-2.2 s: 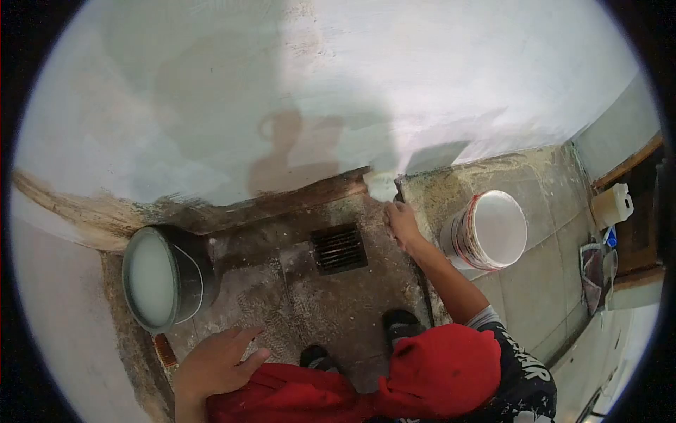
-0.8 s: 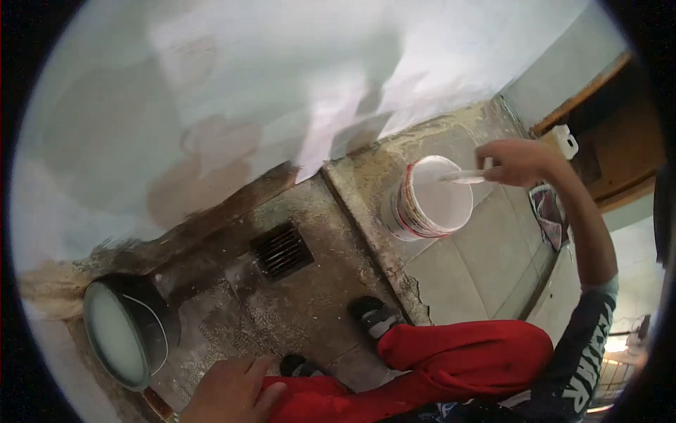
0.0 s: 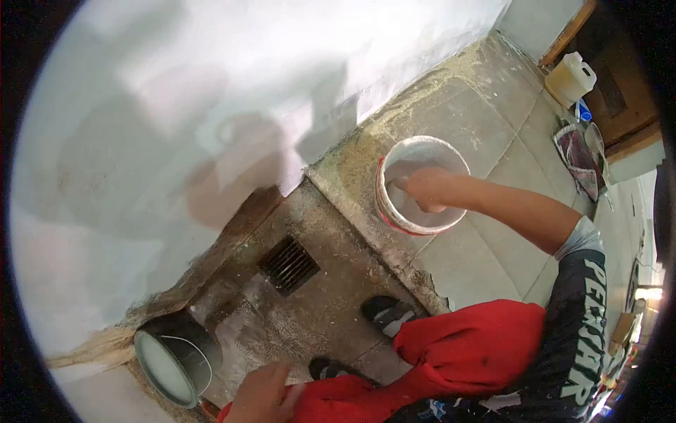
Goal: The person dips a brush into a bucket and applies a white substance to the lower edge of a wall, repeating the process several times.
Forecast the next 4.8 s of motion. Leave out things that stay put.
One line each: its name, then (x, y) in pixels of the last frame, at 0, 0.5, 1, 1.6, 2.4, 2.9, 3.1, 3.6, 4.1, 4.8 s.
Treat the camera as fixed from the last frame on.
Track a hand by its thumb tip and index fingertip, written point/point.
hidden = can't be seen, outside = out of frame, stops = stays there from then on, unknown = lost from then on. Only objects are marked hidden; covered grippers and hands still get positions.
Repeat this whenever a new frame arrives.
wide paint brush coated in white: (404, 188) (425, 188) (470, 177) (485, 134) (299, 224) (297, 220) (296, 221) (289, 222) (291, 221) (285, 219)
left hand: (302, 385)/(285, 360) (295, 379)/(280, 355) (284, 390)/(270, 365) (264, 394)/(252, 374) unknown
right hand: (425, 198)/(408, 187) (443, 187)/(441, 177) (493, 169)/(494, 184) (502, 150)/(487, 161) (304, 228)/(308, 232) (302, 225)/(305, 229) (299, 224)/(303, 226) (293, 227)/(299, 230) (297, 227)/(301, 228) (290, 221)/(295, 225)

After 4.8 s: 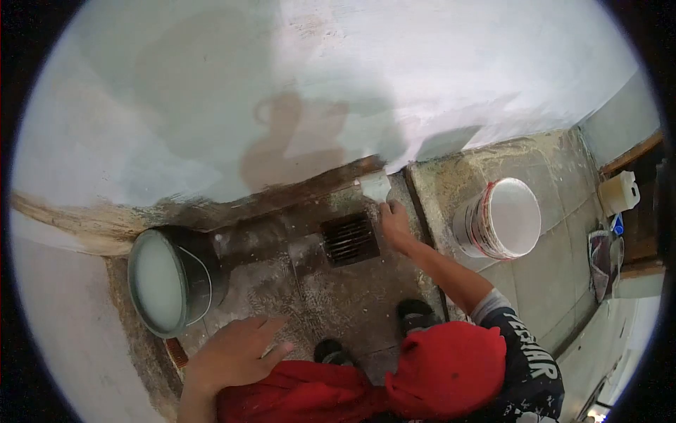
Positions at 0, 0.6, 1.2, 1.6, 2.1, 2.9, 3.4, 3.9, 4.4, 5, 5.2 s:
wide paint brush coated in white: (379, 195) (378, 197) (383, 181) (387, 181) (389, 199) (390, 191) (381, 195) (380, 176) (377, 176) (372, 195) (378, 174)
right hand: (384, 198)/(384, 204) (383, 207)/(383, 214) (387, 191)/(387, 197) (386, 193)/(386, 198) (390, 205)/(389, 215) (393, 202)/(393, 214) (385, 199)/(383, 207) (385, 190)/(382, 198) (377, 189)/(378, 197) (374, 201)/(375, 207) (376, 188)/(376, 191)

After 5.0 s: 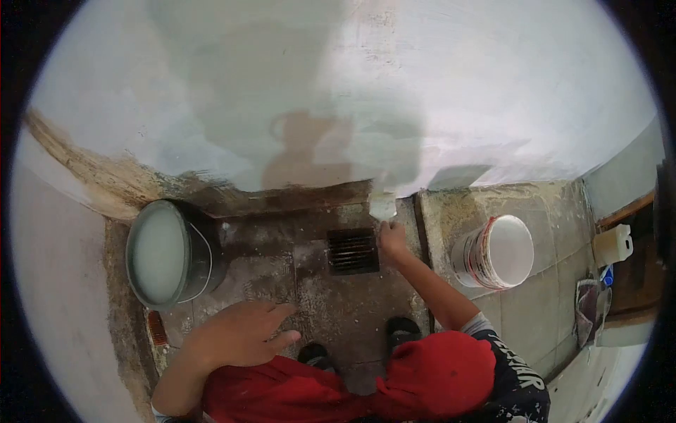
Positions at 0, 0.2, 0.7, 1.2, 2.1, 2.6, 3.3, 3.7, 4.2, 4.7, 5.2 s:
wide paint brush coated in white: (383, 213) (393, 194) (395, 237) (532, 249) (486, 254) (487, 249) (532, 257) (543, 258) (541, 215) (393, 223) (371, 220)
left hand: (294, 333)/(288, 308) (294, 334)/(286, 309) (303, 350)/(300, 318) (316, 354)/(312, 326) (350, 322)/(344, 307) (344, 322)/(337, 308) (346, 324)/(333, 307) (342, 324)/(326, 304) (344, 342)/(335, 319) (369, 396)/(380, 366) (331, 391)/(332, 362)
right hand: (384, 218)/(383, 225) (390, 206)/(389, 209) (410, 247)/(405, 253) (544, 265)/(547, 261) (492, 262)/(489, 258) (497, 257)/(492, 251) (549, 263)/(543, 266) (553, 267)/(546, 273) (557, 225)/(543, 233) (400, 231)/(399, 237) (371, 227)/(370, 234)

